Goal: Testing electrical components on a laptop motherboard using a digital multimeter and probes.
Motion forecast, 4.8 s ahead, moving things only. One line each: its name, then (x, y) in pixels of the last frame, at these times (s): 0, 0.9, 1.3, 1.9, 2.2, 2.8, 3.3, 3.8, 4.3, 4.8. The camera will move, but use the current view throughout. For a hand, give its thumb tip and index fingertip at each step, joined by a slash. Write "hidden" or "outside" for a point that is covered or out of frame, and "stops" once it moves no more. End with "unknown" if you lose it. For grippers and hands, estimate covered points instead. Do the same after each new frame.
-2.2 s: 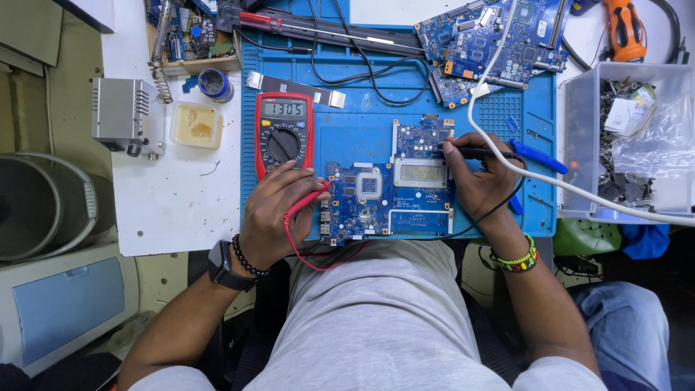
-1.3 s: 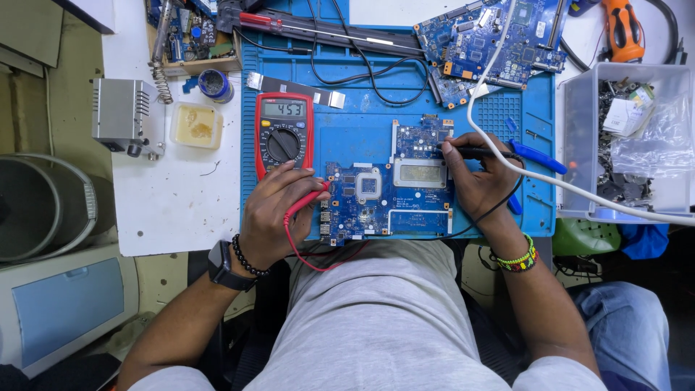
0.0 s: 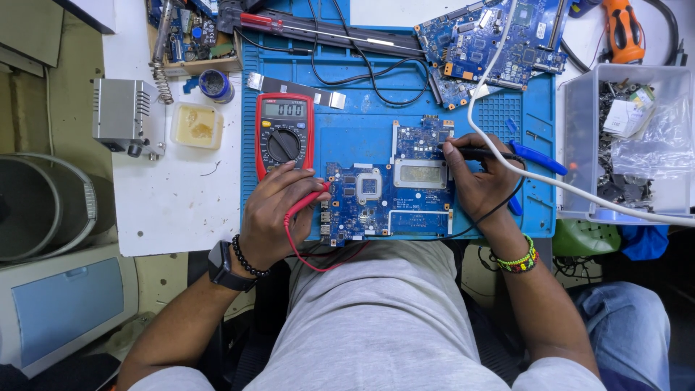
right hand: (447, 141)/(456, 142) (446, 140)/(456, 141) (446, 140)/(454, 141) (445, 141)/(455, 141) (436, 152)/(446, 150) stops

